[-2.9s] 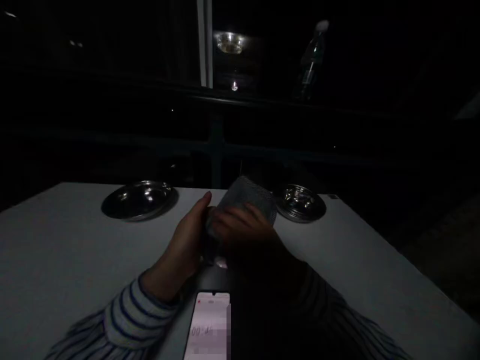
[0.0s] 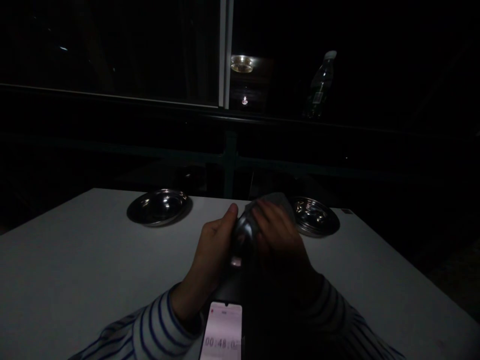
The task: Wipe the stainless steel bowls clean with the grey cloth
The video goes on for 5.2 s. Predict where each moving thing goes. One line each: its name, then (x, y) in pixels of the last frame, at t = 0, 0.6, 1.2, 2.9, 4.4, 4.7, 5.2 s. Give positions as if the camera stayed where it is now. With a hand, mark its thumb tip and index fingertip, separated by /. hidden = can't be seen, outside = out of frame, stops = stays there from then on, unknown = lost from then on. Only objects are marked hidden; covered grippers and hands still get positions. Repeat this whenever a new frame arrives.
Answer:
stainless steel bowl: (247, 233) (239, 220) (246, 219) (222, 245) (217, 247) (216, 249) (218, 251)
grey cloth: (271, 210) (255, 222) (256, 222) (265, 225) (223, 226) (224, 228) hidden
left hand: (240, 208)/(242, 237) (223, 203)/(230, 206) (228, 202)/(238, 208) (195, 233)/(206, 231) stops
right hand: (257, 236)/(249, 212) (229, 263)/(217, 243) (236, 260)/(221, 244) (270, 224)/(264, 215) (224, 247)/(218, 232) (226, 246)/(219, 232) (221, 252)/(215, 240)

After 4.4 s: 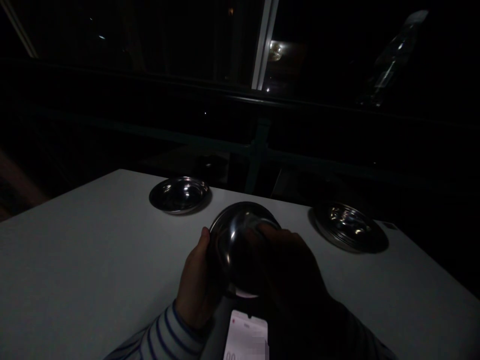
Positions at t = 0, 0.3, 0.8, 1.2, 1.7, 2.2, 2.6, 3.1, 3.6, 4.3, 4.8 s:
grey cloth: (253, 226) (254, 229) hidden hidden hidden hidden hidden hidden hidden (269, 218) (262, 219)
right hand: (254, 251)/(247, 233) (256, 251)/(249, 233) (250, 257)/(244, 242) (244, 269)/(234, 251) (245, 263)/(238, 248) (244, 273)/(231, 254) (242, 273)/(227, 257) (249, 256)/(244, 240) (244, 271)/(230, 255) (282, 242)/(273, 224) (258, 251)/(254, 235)

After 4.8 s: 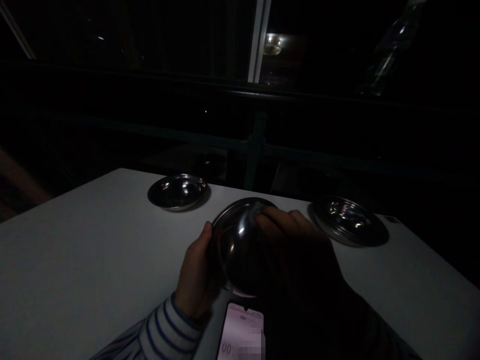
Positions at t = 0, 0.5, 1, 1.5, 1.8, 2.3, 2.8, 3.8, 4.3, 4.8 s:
stainless steel bowl: (245, 246) (246, 248) (243, 234) (248, 234) (248, 233) (227, 225) (235, 225) (227, 222) (218, 220) (237, 231)
grey cloth: (257, 213) (238, 232) (217, 254) (220, 243) (219, 242) (210, 260) (205, 259) stops
left hand: (216, 224)/(232, 227) (217, 227)/(231, 228) (211, 223)/(228, 220) (209, 222)/(224, 216) (206, 220)/(222, 216) (195, 221)/(206, 211) (196, 217)/(209, 208) (190, 217)/(201, 210) (182, 218)/(191, 211) (200, 223)/(217, 215)
right hand: (252, 245)/(248, 229) (250, 246)/(244, 231) (226, 276)/(210, 264) (224, 283)/(209, 265) (227, 277)/(209, 262) (220, 289)/(204, 276) (218, 287)/(206, 273) (229, 278)/(215, 266) (233, 276)/(223, 252) (222, 283)/(212, 267)

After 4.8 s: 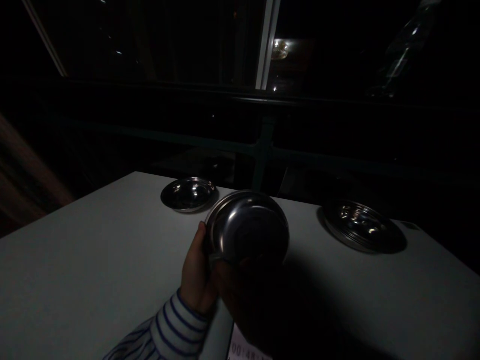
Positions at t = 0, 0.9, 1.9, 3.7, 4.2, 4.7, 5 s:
stainless steel bowl: (247, 233) (251, 244) (244, 240) (230, 226) stops
grey cloth: (217, 260) (273, 212) (269, 211) (265, 210) (249, 230) (232, 244) (246, 235)
left hand: (211, 224)/(227, 217) (222, 226)/(235, 223) (213, 225)/(226, 218) (197, 219)/(206, 208) (195, 217)/(206, 209) unknown
right hand: (233, 283)/(223, 267) (269, 239)/(263, 222) (272, 241)/(263, 220) (269, 242)/(257, 223) (256, 256)/(243, 239) (250, 266)/(236, 248) (254, 262)/(239, 247)

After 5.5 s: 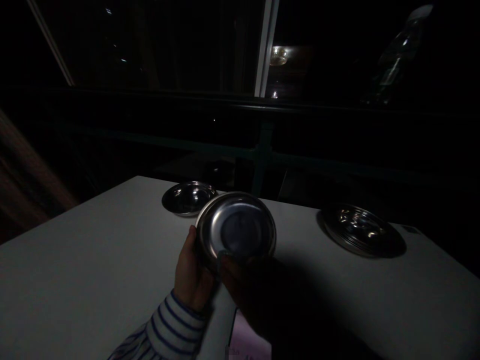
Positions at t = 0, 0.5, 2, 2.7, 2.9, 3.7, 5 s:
stainless steel bowl: (235, 233) (247, 240) (245, 249) (251, 253) (253, 249) (240, 236) (245, 242)
grey cloth: (223, 257) (225, 254) (257, 221) hidden hidden (218, 260) (221, 249)
left hand: (202, 226)/(215, 219) (214, 231)/(230, 227) (219, 234)/(232, 232) (222, 232)/(236, 235) (222, 231)/(237, 235) (207, 226)/(223, 220) (215, 233)/(237, 229)
right hand: (237, 285)/(219, 268) (245, 276)/(225, 259) (263, 243)/(254, 226) (243, 264)/(232, 250) unknown

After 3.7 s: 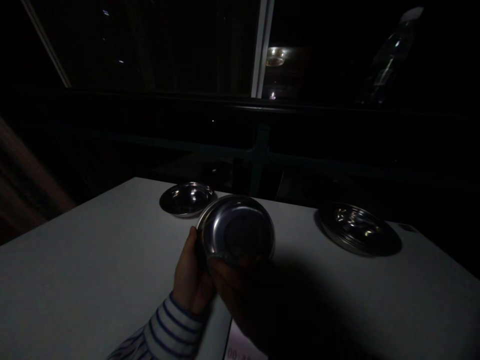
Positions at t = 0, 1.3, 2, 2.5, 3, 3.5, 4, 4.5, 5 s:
stainless steel bowl: (236, 236) (242, 242) (220, 229) (222, 231) (223, 233) (226, 232) (229, 230) (232, 231) (235, 233)
grey cloth: (214, 260) (217, 250) (221, 249) (247, 226) (234, 245) (225, 254) (220, 259) (216, 261) (216, 265)
left hand: (203, 227)/(220, 220) (211, 233)/(233, 229) (186, 223)/(201, 214) unknown
right hand: (224, 289)/(213, 271) (218, 288)/(209, 262) (231, 281)/(217, 258) (261, 246)/(245, 232) (245, 273)/(229, 254) (233, 286)/(221, 265) (232, 296)/(217, 274) (235, 296)/(209, 281) (222, 299)/(212, 279)

